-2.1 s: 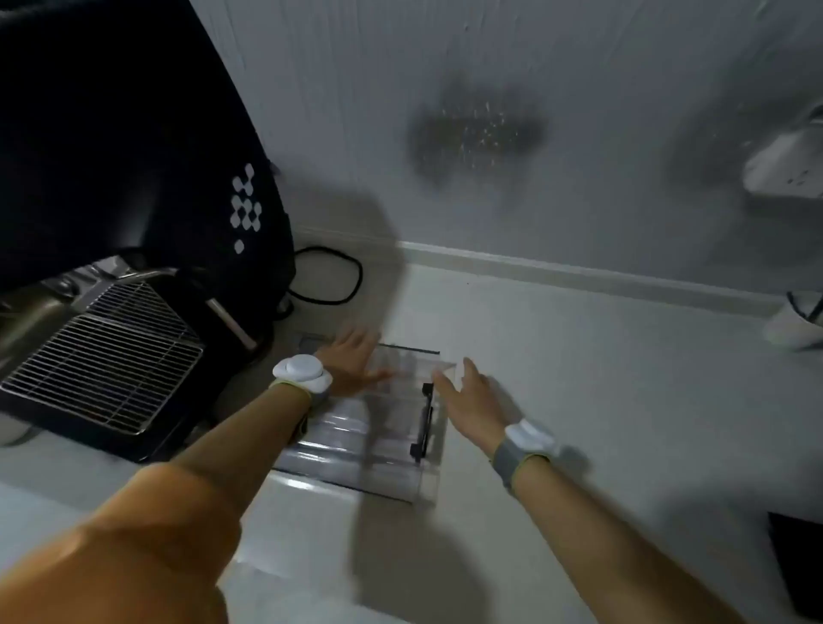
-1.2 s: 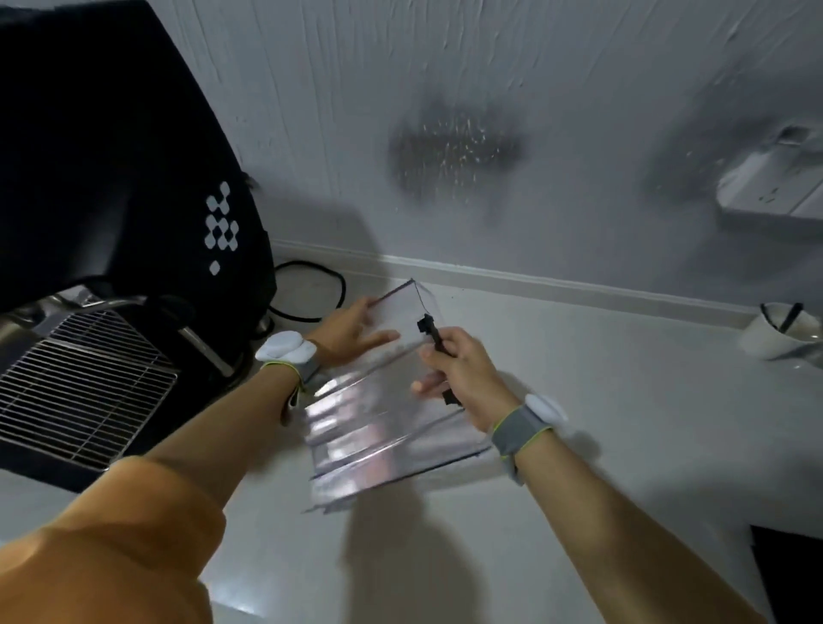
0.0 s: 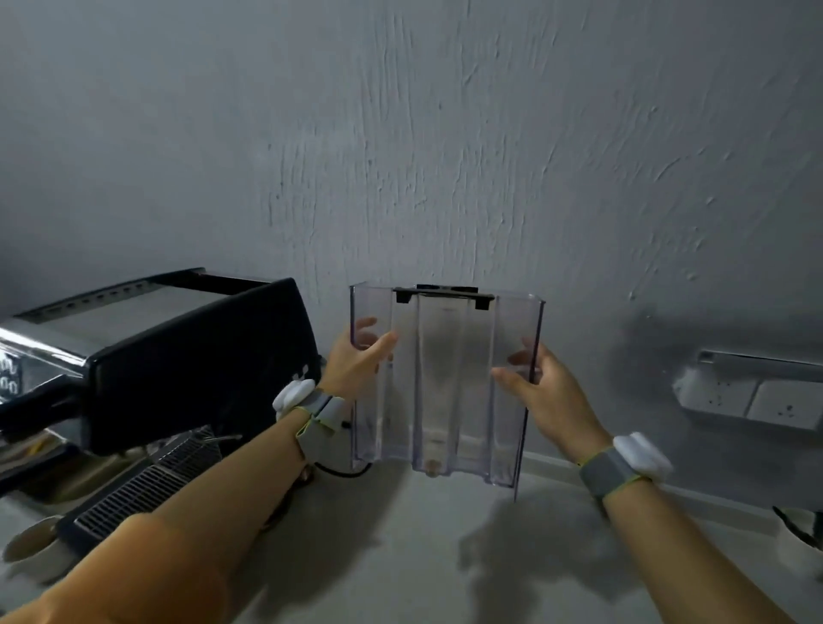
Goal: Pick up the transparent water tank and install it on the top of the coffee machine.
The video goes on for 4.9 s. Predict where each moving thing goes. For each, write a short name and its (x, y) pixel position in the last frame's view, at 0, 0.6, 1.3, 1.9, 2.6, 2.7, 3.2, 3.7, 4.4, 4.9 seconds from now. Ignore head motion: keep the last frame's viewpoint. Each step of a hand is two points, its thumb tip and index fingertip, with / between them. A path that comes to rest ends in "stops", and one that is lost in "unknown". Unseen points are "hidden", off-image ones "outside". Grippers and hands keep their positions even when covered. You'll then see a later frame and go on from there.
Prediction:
transparent water tank: (442, 383) (358, 236) (195, 151) (169, 184) (199, 224) (203, 232) (197, 260) (207, 268) (220, 283) (220, 285)
left hand: (395, 331)/(378, 321) (299, 181)/(297, 184) (147, 103)/(156, 107) (128, 144)/(138, 145) (171, 189)/(180, 183) (176, 198)/(182, 192) (183, 237)/(164, 197) (185, 269)/(181, 265) (184, 283)/(195, 286) (184, 282)/(194, 287)
right hand: (491, 368)/(506, 349) (408, 208)/(433, 208) (221, 118)/(265, 123) (183, 157)/(226, 146) (213, 206)/(253, 191) (217, 215)/(259, 194) (219, 250)/(245, 193) (233, 273)/(243, 275) (242, 291)/(256, 299) (241, 290)/(250, 297)

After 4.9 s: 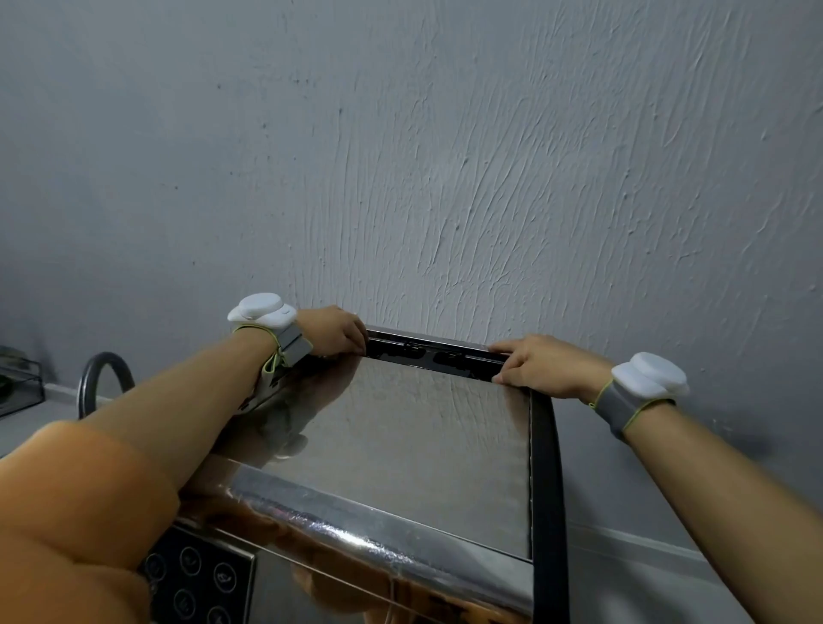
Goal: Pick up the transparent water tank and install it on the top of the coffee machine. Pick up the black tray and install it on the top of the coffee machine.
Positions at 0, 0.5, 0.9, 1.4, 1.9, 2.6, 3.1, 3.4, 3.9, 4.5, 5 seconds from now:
transparent water tank: (432, 356) (441, 358) (482, 363) hidden hidden hidden hidden hidden hidden hidden hidden
left hand: (361, 345)/(364, 352) (394, 346)/(362, 358) (478, 324)/(449, 335) outside/(727, 444) outside outside outside outside outside outside (796, 466)/(766, 433)
right hand: (491, 371)/(487, 377) (500, 364)/(500, 371) (567, 360)/(564, 338) outside outside outside outside outside outside outside outside/(788, 440)

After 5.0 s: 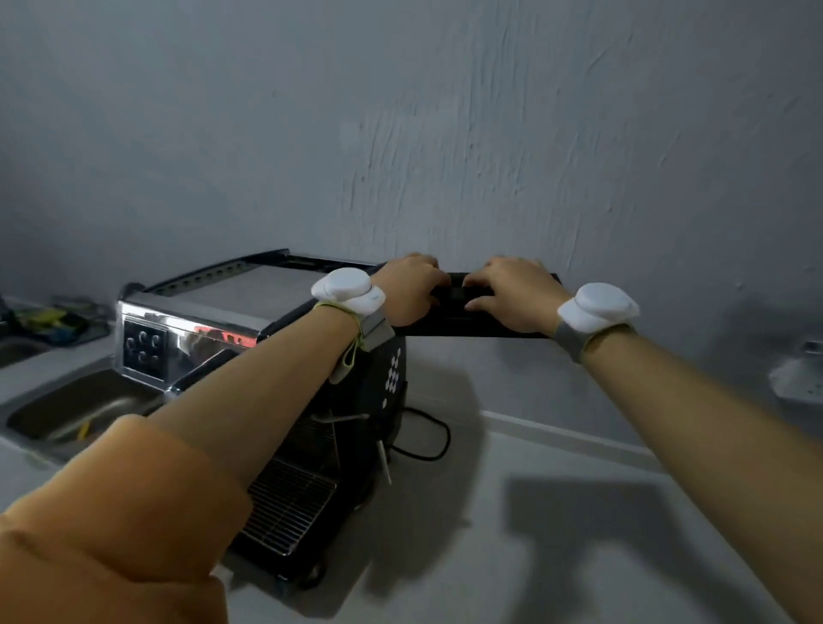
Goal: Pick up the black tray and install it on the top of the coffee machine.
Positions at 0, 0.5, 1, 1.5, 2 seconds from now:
black rectangular tray: (460, 305) (366, 236) (300, 233) (299, 257) (302, 260)
left hand: (439, 291)/(448, 282) (355, 228)/(364, 223) (304, 228)/(317, 222) (308, 246)/(325, 246) (308, 251)/(325, 255)
right hand: (463, 297)/(461, 286) (377, 229)/(382, 229) (318, 230)/(331, 227) (315, 254)/(331, 252) (317, 263)/(332, 263)

